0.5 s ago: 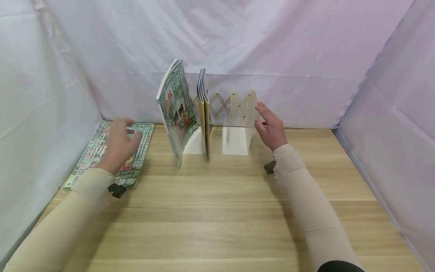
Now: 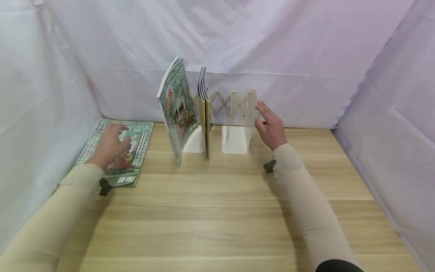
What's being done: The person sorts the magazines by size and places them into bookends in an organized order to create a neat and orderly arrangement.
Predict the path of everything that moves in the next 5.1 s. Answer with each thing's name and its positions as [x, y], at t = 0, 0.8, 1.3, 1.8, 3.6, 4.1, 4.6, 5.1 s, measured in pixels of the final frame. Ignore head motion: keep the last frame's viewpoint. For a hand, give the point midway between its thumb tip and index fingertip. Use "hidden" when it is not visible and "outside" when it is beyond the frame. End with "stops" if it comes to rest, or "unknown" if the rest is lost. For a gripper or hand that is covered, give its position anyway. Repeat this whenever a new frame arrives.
green illustrated magazine: [122, 156] [120, 151] [121, 150] [124, 151] hidden hidden [126, 145] [121, 150]
left hand: [125, 132] [101, 125] [103, 129] [109, 131] unknown

